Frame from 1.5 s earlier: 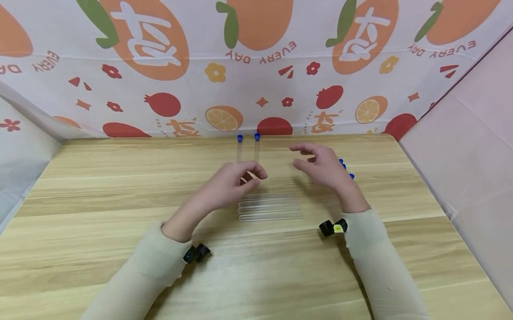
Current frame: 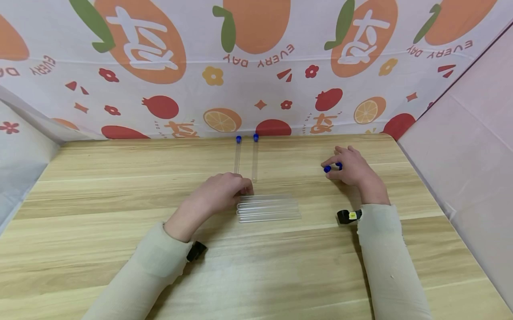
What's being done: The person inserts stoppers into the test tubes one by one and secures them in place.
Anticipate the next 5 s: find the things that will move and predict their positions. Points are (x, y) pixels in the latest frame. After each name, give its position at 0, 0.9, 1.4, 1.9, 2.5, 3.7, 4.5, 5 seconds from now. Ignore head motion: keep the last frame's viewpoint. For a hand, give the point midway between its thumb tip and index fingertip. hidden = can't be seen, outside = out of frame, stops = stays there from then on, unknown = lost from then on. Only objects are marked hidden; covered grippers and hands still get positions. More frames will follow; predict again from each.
clear test tube: (267, 197) (267, 197) (267, 198) (269, 184) (266, 175) (268, 173) (273, 181) (272, 181)
blue stopper: (327, 169) (323, 169) (319, 168) (313, 162) (305, 155) (298, 145) (295, 146) (291, 145)
left hand: (233, 197) (233, 199) (232, 197) (239, 190) (242, 188) (252, 185) (257, 192) (260, 191)
right hand: (312, 170) (308, 172) (303, 171) (296, 164) (287, 158) (284, 140) (281, 139) (278, 141)

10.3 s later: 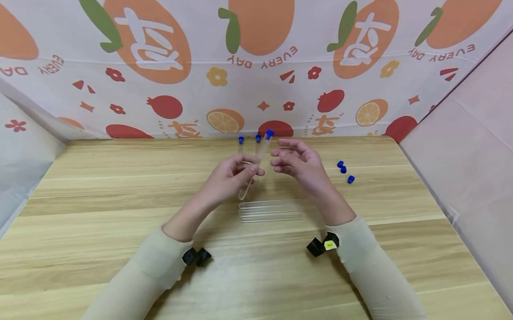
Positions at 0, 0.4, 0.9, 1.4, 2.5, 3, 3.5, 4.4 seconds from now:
clear test tube: (255, 167) (250, 164) (240, 161) (230, 160) (222, 159) stops
blue stopper: (269, 133) (258, 129) (246, 129) (235, 130) (225, 133) (225, 135) stops
left hand: (245, 165) (239, 162) (228, 161) (218, 159) (207, 157) (206, 155) (206, 155) (229, 156)
right hand: (266, 146) (248, 158) (234, 158) (223, 156) (214, 152) (213, 149) (214, 148) (303, 134)

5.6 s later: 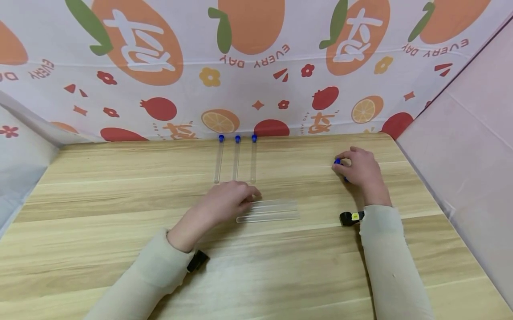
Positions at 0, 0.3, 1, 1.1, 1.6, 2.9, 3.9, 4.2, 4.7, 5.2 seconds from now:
clear test tube: (269, 203) (269, 203) (268, 202) (268, 202) (266, 195) (263, 167) (272, 177) stops
blue stopper: (337, 162) (337, 162) (334, 161) (333, 161) (330, 154) (302, 143) (297, 149) (293, 147) (291, 145) (288, 147)
left hand: (243, 202) (240, 201) (236, 200) (236, 199) (237, 196) (243, 180) (252, 188) (255, 187) (258, 187) (259, 188)
right hand: (323, 162) (322, 164) (319, 163) (318, 163) (314, 156) (290, 142) (285, 143) (282, 143) (280, 143) (280, 147)

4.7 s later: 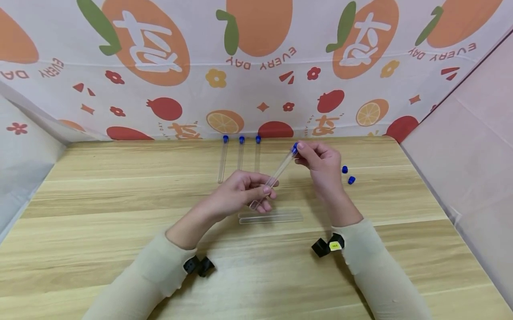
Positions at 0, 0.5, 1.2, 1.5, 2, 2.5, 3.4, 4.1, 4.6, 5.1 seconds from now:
clear test tube: (274, 179) (273, 180) (271, 184) (269, 185) (273, 181) (266, 176) (265, 184) (266, 177) (267, 178) (273, 168)
blue stopper: (296, 148) (293, 150) (292, 155) (292, 157) (294, 151) (291, 153) (288, 159) (284, 149) (280, 146) (278, 137)
left hand: (262, 189) (263, 190) (262, 192) (261, 192) (262, 189) (254, 183) (256, 191) (253, 181) (255, 183) (258, 174)
right hand: (285, 145) (284, 149) (283, 154) (282, 156) (283, 146) (280, 150) (276, 154) (274, 149) (271, 149) (269, 153)

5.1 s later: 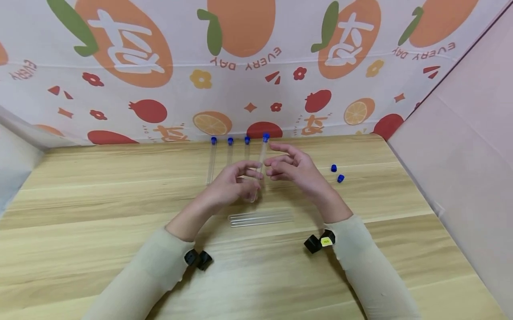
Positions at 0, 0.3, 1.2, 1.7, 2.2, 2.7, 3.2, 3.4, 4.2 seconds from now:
blue stopper: (265, 137) (268, 135) (267, 144) (261, 149) (263, 147) (259, 142) stops
left hand: (246, 175) (251, 170) (256, 173) (258, 171) (254, 167) (255, 164) (253, 163) (253, 163) (262, 184)
right hand: (257, 154) (257, 158) (259, 162) (257, 165) (259, 166) (256, 166) (255, 164) (255, 164) (278, 150)

